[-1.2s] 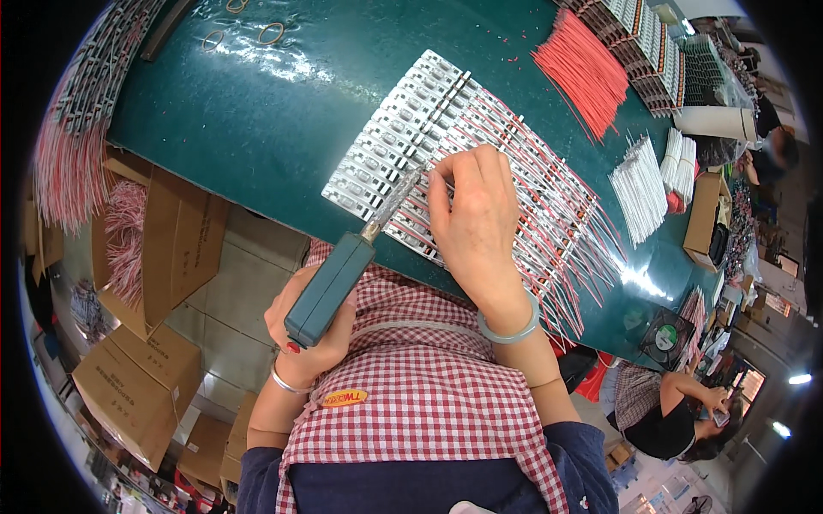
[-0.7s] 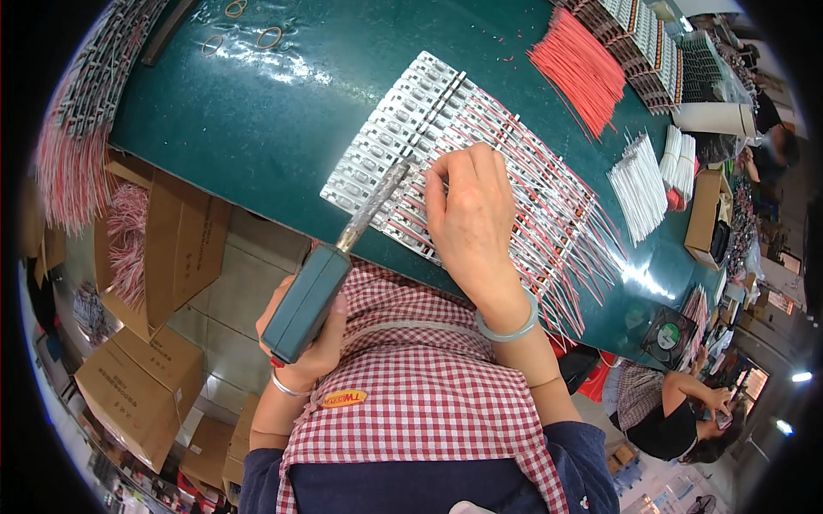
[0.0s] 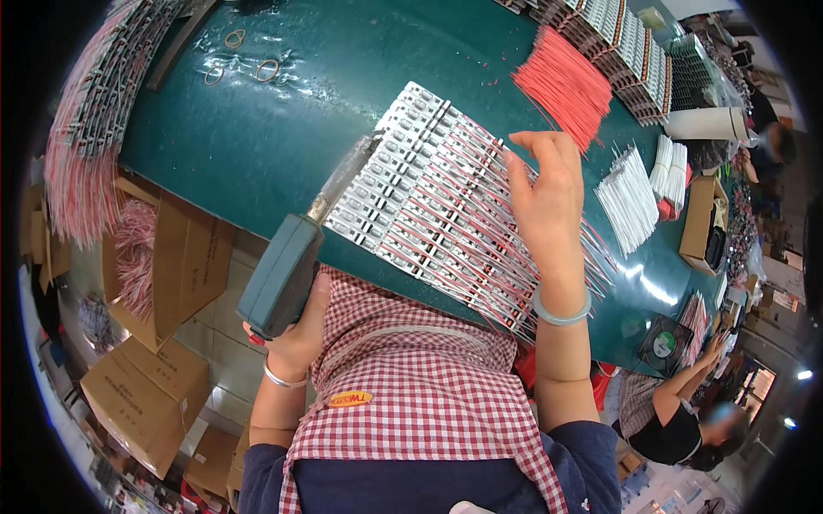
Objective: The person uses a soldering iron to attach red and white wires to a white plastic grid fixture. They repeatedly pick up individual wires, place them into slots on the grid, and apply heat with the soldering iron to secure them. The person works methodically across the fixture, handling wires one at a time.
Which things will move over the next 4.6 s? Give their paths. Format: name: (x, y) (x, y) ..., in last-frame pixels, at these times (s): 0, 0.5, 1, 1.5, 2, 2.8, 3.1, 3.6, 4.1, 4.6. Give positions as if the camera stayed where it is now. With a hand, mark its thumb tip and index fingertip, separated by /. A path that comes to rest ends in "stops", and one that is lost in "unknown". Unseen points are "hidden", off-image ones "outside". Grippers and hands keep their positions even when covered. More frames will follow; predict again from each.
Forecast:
teal soldering gun: (291, 257) (209, 188) (126, 114) (150, 411) (141, 369) (132, 252) (143, 280) (176, 258) (230, 221) (213, 171)
white grid panel with red and white wires: (444, 206) (437, 204) (405, 231) (112, 61) (90, 66) stops
white grid panel without wires: hidden (606, 25) (606, 25) (606, 25) (606, 25) (606, 25) (623, 28) (496, 198) (420, 194) (391, 167)
left hand: (321, 278)/(301, 253) (238, 209)/(209, 196) (156, 123)/(149, 125) (155, 390)/(147, 395) (156, 354)/(146, 353) (172, 259)/(152, 239) (181, 285)/(148, 268) (225, 276)/(196, 249) (267, 240)/(247, 207) (248, 181)/(231, 159)
right hand: (512, 157)/(520, 138) (477, 153)/(493, 135) (441, 164)/(459, 166) outside outside (613, 58)/(608, 36) (650, 52)/(648, 36) (527, 276)/(510, 250) (406, 276)/(412, 220) (367, 238)/(370, 182)

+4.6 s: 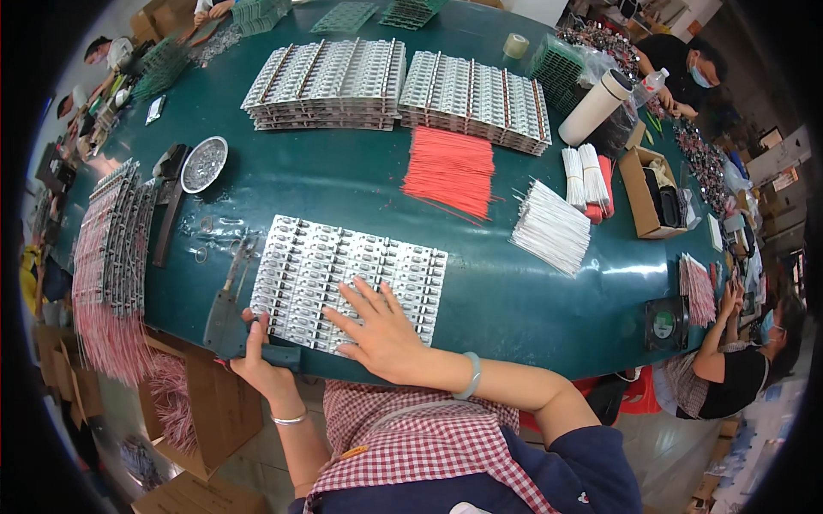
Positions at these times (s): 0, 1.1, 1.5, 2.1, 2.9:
teal soldering gun: (228, 321) (212, 317) (228, 334) (335, 339) (394, 324)
small bunch of red wires: hidden hidden (456, 211) (478, 268) (483, 273)
left hand: (253, 325)/(238, 312) (237, 324)/(228, 314) (256, 351)/(248, 331) (368, 365)/(342, 337) (407, 342)/(399, 333)
right hand: (343, 346)/(331, 307) (420, 147)/(422, 144) (450, 246)/(450, 241) (458, 268)/(454, 260) (462, 276)/(455, 260)

